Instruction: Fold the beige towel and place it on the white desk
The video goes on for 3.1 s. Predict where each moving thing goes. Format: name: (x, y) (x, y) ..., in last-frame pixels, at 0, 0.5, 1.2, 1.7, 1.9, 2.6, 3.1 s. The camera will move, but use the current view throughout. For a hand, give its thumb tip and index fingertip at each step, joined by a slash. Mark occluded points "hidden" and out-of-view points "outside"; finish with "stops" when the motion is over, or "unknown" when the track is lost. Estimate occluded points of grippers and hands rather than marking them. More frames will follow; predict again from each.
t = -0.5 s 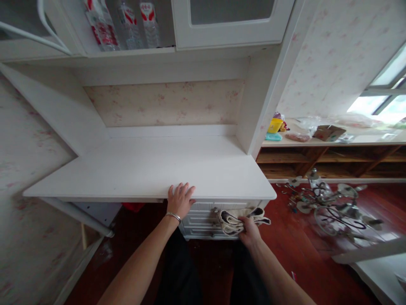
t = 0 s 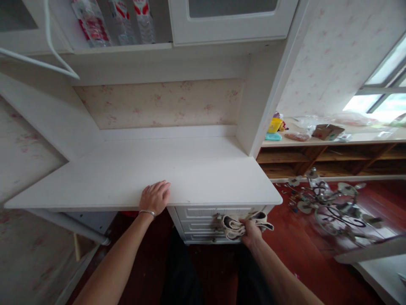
beige patterned towel: (244, 225) (249, 216) (183, 219) (205, 226) (228, 226) (233, 224) hidden
right hand: (239, 217)/(245, 216) (245, 207)/(248, 203) (179, 211)/(184, 205) (202, 218)/(208, 217) (222, 222)/(229, 221) (226, 222)/(231, 218) unknown

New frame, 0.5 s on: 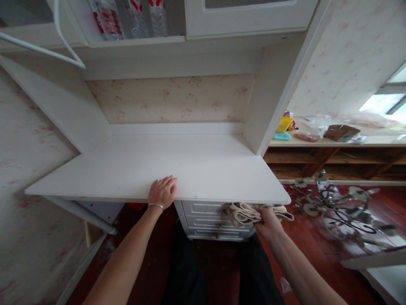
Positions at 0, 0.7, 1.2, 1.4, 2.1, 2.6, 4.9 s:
beige patterned towel: (255, 213) (189, 213) (210, 221) (232, 223) (238, 221) hidden hidden
right hand: (252, 205)/(254, 201) (186, 205)/(190, 200) (207, 214)/(213, 213) (227, 218)/(234, 217) (232, 218)/(237, 215) unknown

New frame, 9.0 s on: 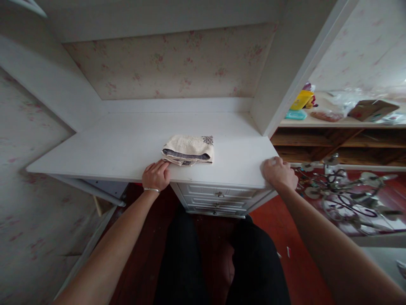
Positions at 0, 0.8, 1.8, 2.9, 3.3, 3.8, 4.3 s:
right hand: (270, 160)/(274, 160) (269, 160)/(275, 160) (269, 160)/(275, 160) (220, 201)/(217, 192) (218, 196)/(216, 196) (219, 195)/(219, 200) (219, 194)/(218, 199)

